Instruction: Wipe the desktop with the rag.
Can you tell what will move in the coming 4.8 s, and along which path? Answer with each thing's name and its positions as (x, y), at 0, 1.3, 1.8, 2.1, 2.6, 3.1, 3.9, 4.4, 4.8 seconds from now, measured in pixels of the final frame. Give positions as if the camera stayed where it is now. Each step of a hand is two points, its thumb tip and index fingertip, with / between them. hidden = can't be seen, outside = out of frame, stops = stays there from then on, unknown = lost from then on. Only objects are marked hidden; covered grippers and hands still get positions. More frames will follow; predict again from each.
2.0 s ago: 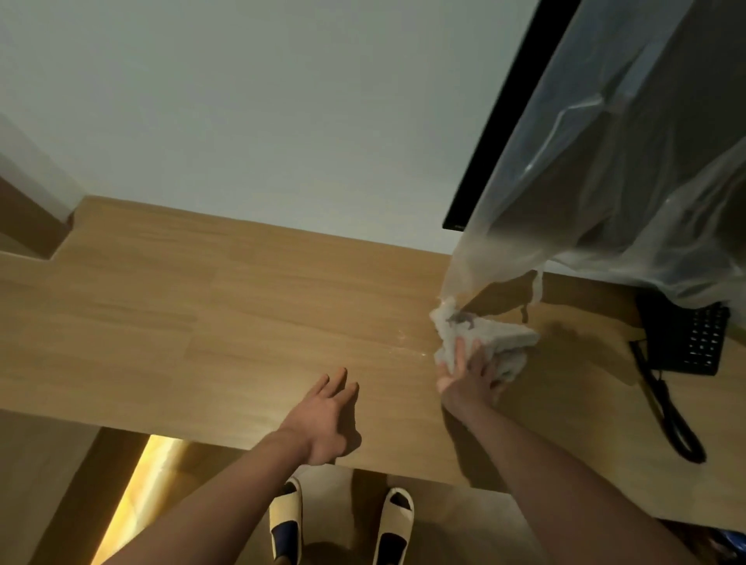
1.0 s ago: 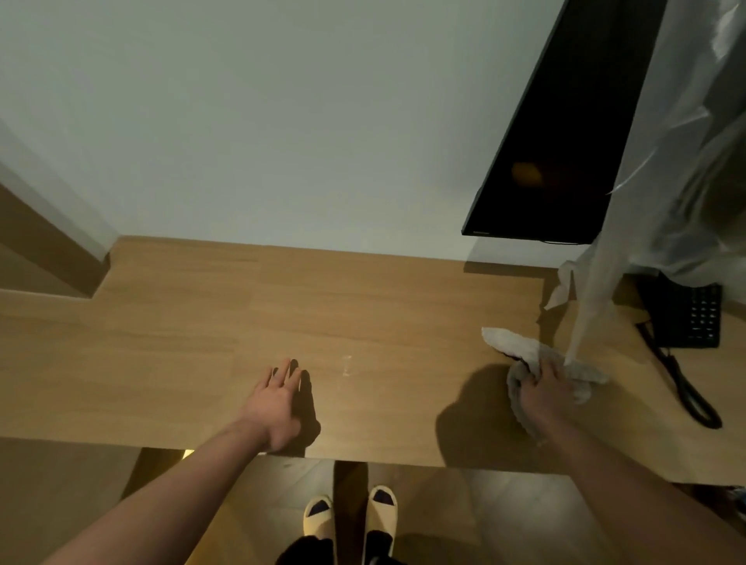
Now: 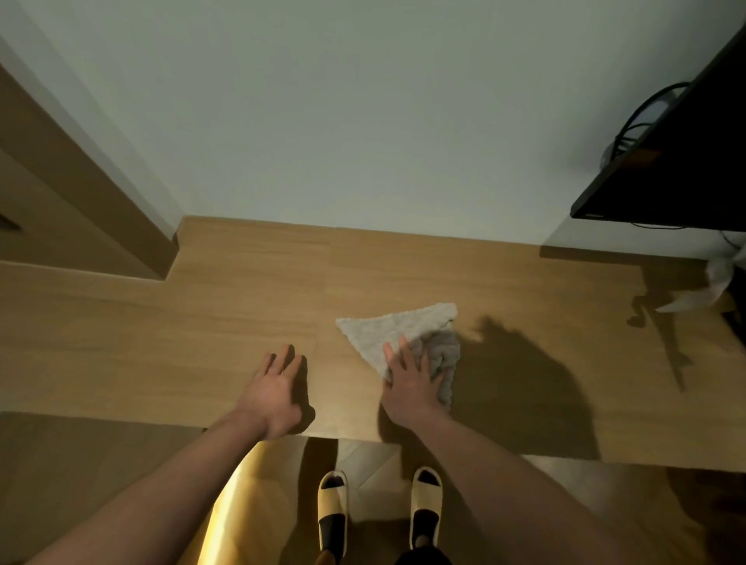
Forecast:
gray cleaning rag: (410, 344) (266, 401) (445, 423) (547, 417) (473, 415) (678, 431) (713, 426) outside (738, 427)
left hand: (299, 404)/(296, 348) (211, 439)/(200, 373) (301, 446)/(304, 386) (340, 447)/(343, 384) (441, 446)/(422, 389) (478, 452)/(480, 395) (644, 447)/(616, 387) (676, 452)/(655, 392) (664, 438)/(645, 383)
right hand: (388, 376)/(389, 340) (268, 440)/(245, 413) (445, 477)/(439, 423) (552, 461)/(543, 411) (507, 469)/(466, 416) (679, 462)/(675, 424) outside/(717, 429) outside (728, 455)/(716, 417)

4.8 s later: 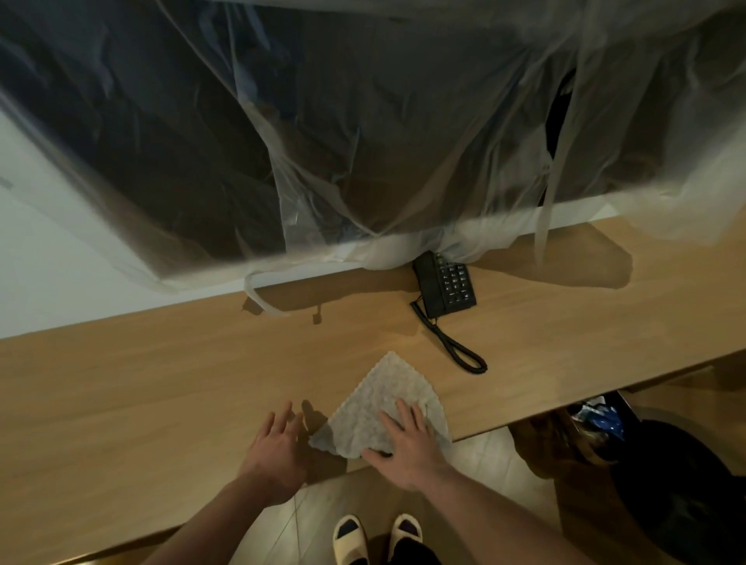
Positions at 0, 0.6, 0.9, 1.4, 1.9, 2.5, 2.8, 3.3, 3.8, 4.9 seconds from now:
gray cleaning rag: (386, 414) (477, 403) (449, 414) (590, 348) (532, 277) (546, 338) (501, 398) (425, 416) (402, 405) outside
left hand: (305, 453)/(300, 402) (355, 446)/(342, 394) (413, 433)/(403, 423) (436, 437)/(415, 388) (411, 418)/(391, 375) (415, 446)/(391, 402) (406, 499)/(386, 451) (297, 561)/(282, 501) (206, 546)/(198, 489) outside/(2, 496)
right hand: (363, 447)/(381, 408) (495, 412)/(480, 385) (466, 435)/(439, 405) (595, 369)/(580, 341) (536, 266)/(524, 249) (544, 360)/(531, 331) (521, 417)/(501, 382) (421, 448)/(412, 412) (365, 432)/(379, 399) (34, 513)/(36, 498)

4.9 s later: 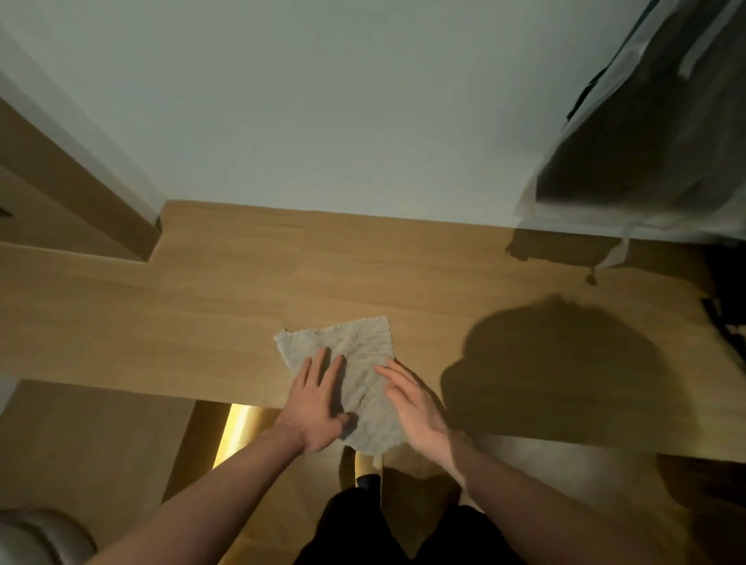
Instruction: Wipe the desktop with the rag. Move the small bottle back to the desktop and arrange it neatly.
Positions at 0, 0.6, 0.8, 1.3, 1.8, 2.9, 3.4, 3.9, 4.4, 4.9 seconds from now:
gray cleaning rag: (347, 373) (450, 380) (503, 388) (631, 408) outside outside outside outside stops
left hand: (356, 413)/(337, 352) (476, 427)/(465, 379) (531, 434)/(525, 390) (654, 448)/(667, 409) outside outside outside outside outside outside
right hand: (386, 381)/(374, 366) (628, 512)/(644, 480) (716, 551)/(736, 512) outside outside outside outside outside outside outside

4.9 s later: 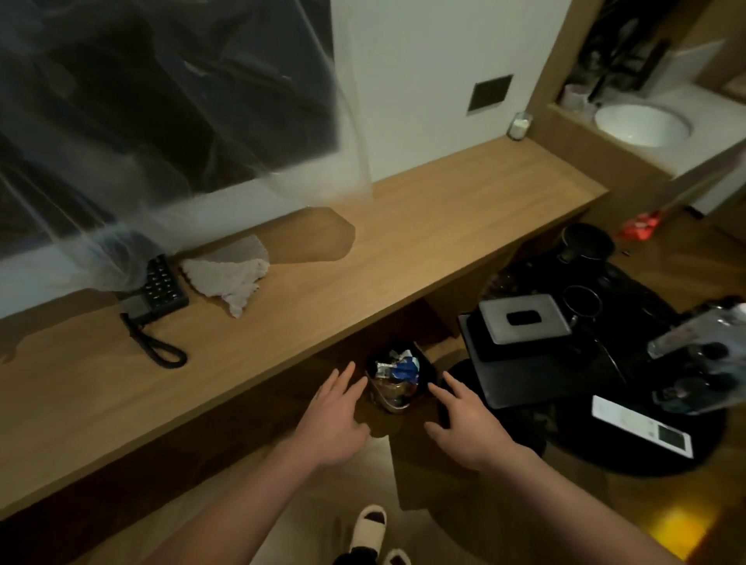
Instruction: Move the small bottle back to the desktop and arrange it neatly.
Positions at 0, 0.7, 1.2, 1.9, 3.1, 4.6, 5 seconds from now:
small black bottle: hidden (697, 394) (697, 394) (709, 392) (649, 475) outside outside
clear bottle with green cap: hidden (745, 389) (745, 389) (743, 387) (707, 426) outside outside
left hand: (368, 419)/(369, 367) (536, 437)/(538, 387) (740, 429)/(726, 382) (744, 400)/(736, 371) (720, 486)/(707, 459) outside unknown
right hand: (423, 420)/(428, 376) (603, 459)/(609, 414) outside outside outside/(740, 409) outside outside

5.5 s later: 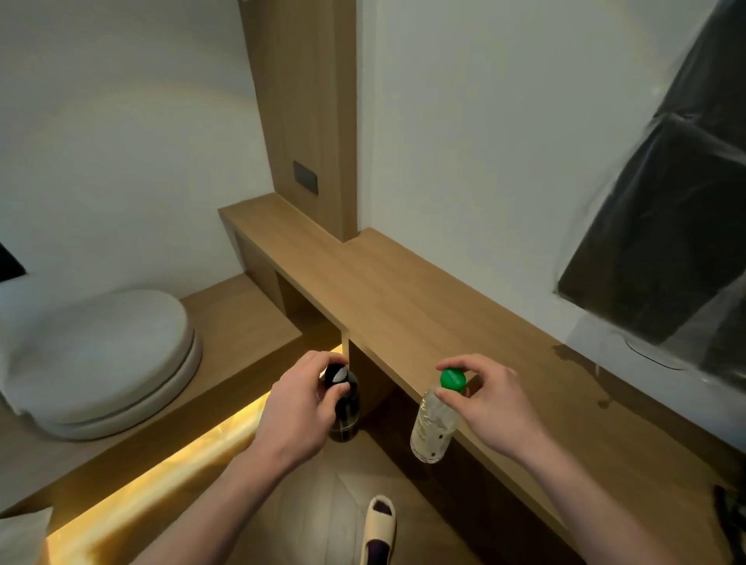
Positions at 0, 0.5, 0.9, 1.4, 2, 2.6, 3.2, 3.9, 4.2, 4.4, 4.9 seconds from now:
small black bottle: (342, 404) (327, 296) (325, 264) (346, 248) (374, 230) (380, 219) (377, 219) stops
clear bottle with green cap: (437, 419) (396, 306) (378, 271) (387, 260) (408, 250) (406, 237) (401, 232) (387, 219) stops
left hand: (346, 384)/(347, 359) (330, 271)/(331, 257) (323, 238)/(326, 230) (347, 224)/(350, 218) (374, 208)/(379, 204) (375, 198)/(381, 196) (372, 196)/(378, 195) (353, 196)/(366, 190) (352, 195)/(365, 189) (351, 195)/(366, 189) (348, 207)/(361, 199)
right hand: (434, 390)/(436, 365) (388, 279)/(390, 263) (370, 242)/(373, 231) (382, 230)/(385, 222) (404, 226)/(407, 217) (402, 213)/(406, 205) (398, 207)/(399, 200) (386, 196)/(390, 192) (383, 197)/(387, 194) (383, 197)/(386, 192) (373, 211)/(385, 201)

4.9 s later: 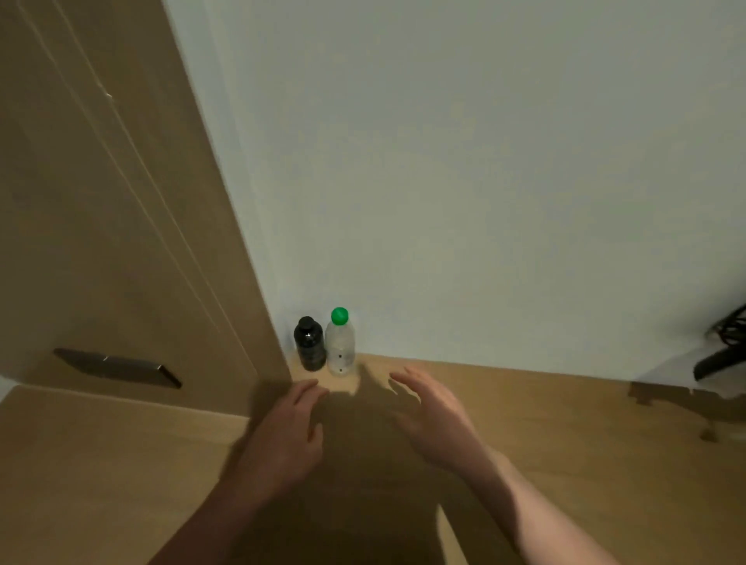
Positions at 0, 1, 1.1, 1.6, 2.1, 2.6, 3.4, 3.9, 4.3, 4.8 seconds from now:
left hand: (321, 424)/(328, 381) outside outside outside unknown
right hand: (394, 414)/(393, 370) outside outside outside unknown

